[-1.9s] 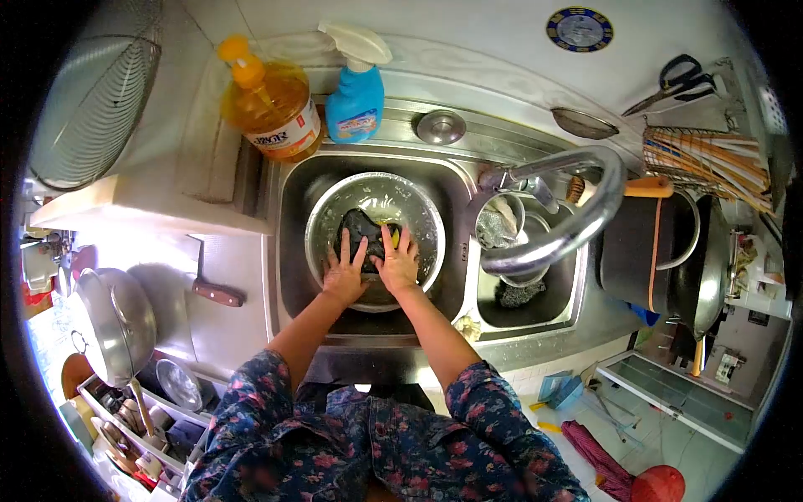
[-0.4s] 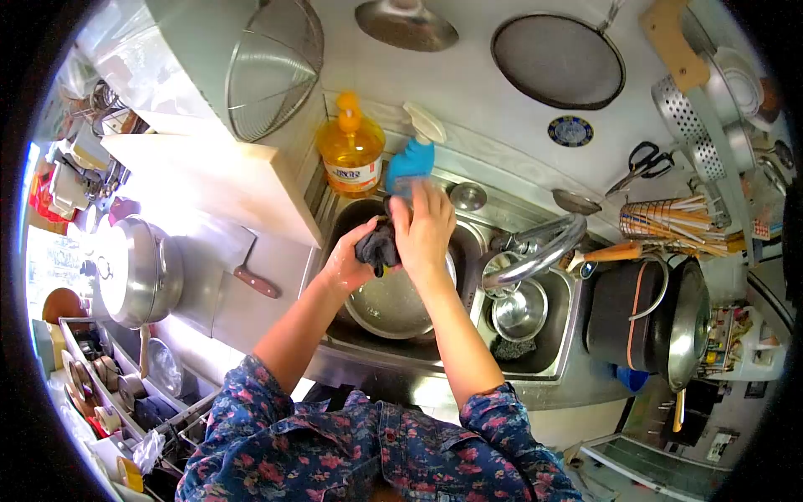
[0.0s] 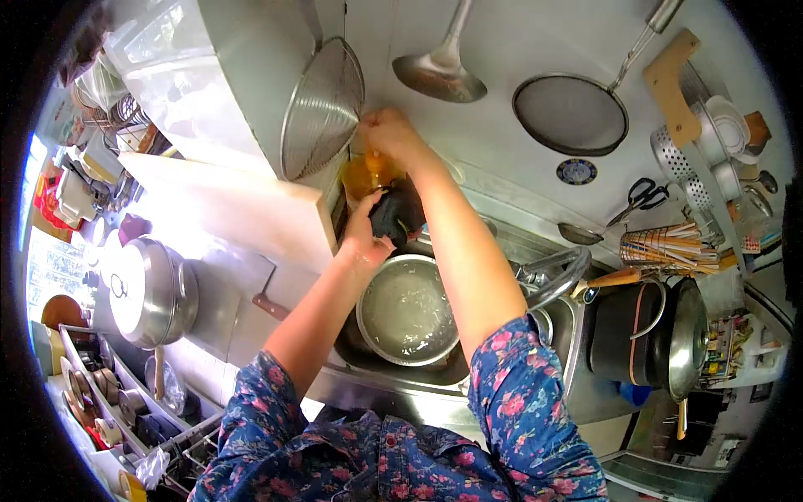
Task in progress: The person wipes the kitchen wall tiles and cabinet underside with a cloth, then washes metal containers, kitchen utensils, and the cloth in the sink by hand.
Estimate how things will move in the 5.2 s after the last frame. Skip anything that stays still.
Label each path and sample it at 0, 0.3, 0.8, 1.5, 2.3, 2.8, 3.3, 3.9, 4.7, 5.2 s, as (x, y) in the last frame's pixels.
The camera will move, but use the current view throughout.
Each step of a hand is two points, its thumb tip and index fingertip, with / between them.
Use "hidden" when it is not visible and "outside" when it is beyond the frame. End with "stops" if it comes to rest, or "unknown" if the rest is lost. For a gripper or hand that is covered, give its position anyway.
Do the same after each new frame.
gray and yellow cloth: (395, 216) (387, 199) (387, 195) (407, 297) (422, 322) (421, 313) (408, 327) (401, 308) (403, 318) (411, 323)
left hand: (379, 191)/(397, 190) (370, 175)/(386, 172) (364, 173)/(371, 173) (382, 263)/(392, 268) (413, 320)/(418, 312) (395, 304)/(414, 307) (408, 311)/(413, 309) (402, 310)/(411, 308) (399, 309)/(410, 306) (391, 293)/(405, 292)
right hand: (352, 130)/(361, 135) (352, 145)/(355, 146) (360, 145)/(362, 147) (437, 278)/(426, 269) (427, 288)/(435, 294) (453, 284)/(445, 284) (419, 300)/(421, 305) (404, 312)/(413, 310) (413, 303)/(417, 303) (441, 312)/(431, 306)

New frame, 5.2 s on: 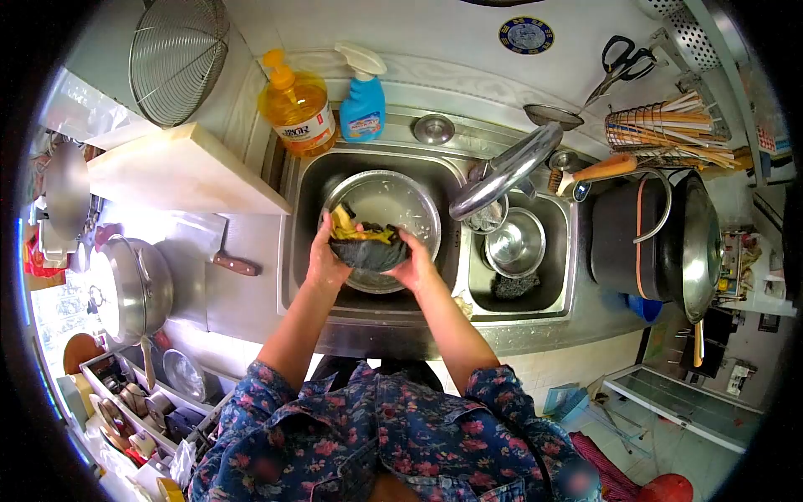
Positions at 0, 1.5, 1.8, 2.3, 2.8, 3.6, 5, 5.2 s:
gray and yellow cloth: (366, 246) (364, 233) (358, 244) (349, 237) (354, 237) (357, 244) (356, 240) (354, 237)
left hand: (331, 216)/(350, 212) (341, 222)/(355, 212) (355, 225)/(360, 222) (345, 232)/(363, 227) (345, 222)/(365, 226) (354, 244)/(373, 239) (352, 242)/(373, 232) (348, 228)/(371, 220)
right hand: (401, 227)/(391, 223) (399, 212)/(390, 215) (372, 229)/(370, 230) (345, 241)/(358, 235) (340, 260)/(350, 260) (366, 241)/(376, 235) (355, 237)/(364, 224) (355, 248)/(365, 240)

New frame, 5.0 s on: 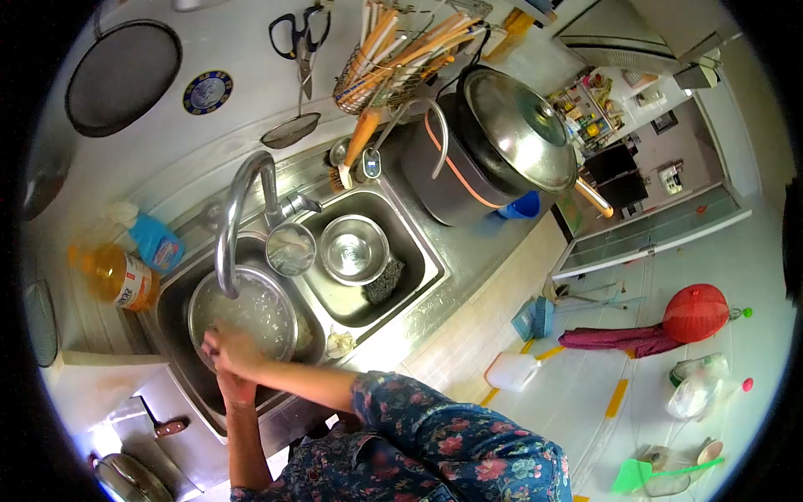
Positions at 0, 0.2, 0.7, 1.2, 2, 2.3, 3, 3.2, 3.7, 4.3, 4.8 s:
gray and yellow cloth: (216, 351) (211, 351) (217, 352) (220, 351) (215, 334) (225, 352) (230, 335) (228, 336) (227, 341) (217, 360) (213, 349)
left hand: (215, 356)/(224, 335) (204, 347)/(216, 327) (206, 347)/(221, 328) (207, 350)/(221, 337) (209, 336)/(212, 317) (212, 346)/(221, 332) (193, 352)/(202, 336) (210, 352)/(211, 342) (188, 352)/(202, 333) (209, 342)/(224, 341) (205, 338)/(220, 337)
right hand: (213, 351)/(211, 336) (217, 360)/(217, 349) (214, 367)/(217, 355) (216, 368)/(219, 362) (213, 336)/(216, 323) (211, 332)/(218, 329) (255, 290)/(249, 296) (252, 312)/(247, 303) (240, 320)/(248, 328) (214, 384)/(221, 367) (215, 365)/(225, 356)

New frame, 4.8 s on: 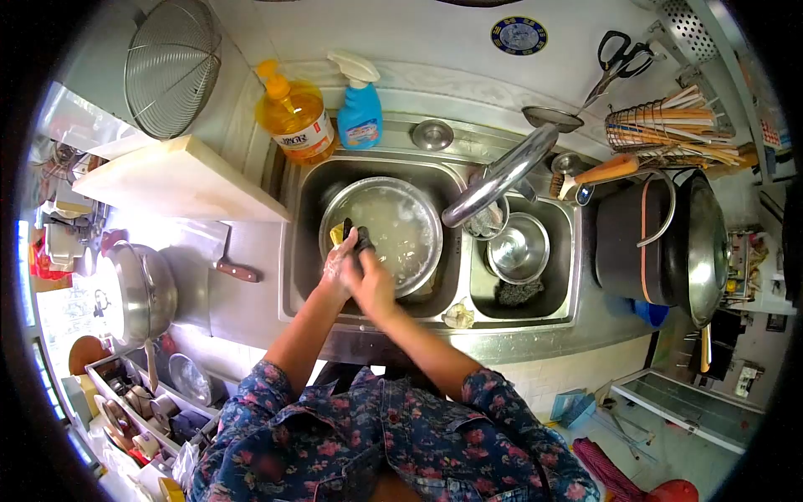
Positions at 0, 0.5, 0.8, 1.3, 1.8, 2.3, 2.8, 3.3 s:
gray and yellow cloth: (354, 243) (377, 247) (353, 239) (355, 237) (363, 242) (364, 238) (369, 244) (350, 248)
left hand: (354, 229)/(365, 237) (375, 235)/(380, 234) (337, 211)/(355, 210) (354, 228)/(376, 222) (351, 232)/(372, 225) (379, 250)/(377, 227) (359, 217)/(364, 215) (357, 247)/(368, 237)
right hand: (349, 259)/(363, 257) (397, 222)/(387, 215) (332, 266)/(342, 264) (357, 215)/(372, 215) (363, 202)/(376, 208) (380, 195)/(385, 199) (399, 238)/(372, 245) (356, 237)/(363, 232)

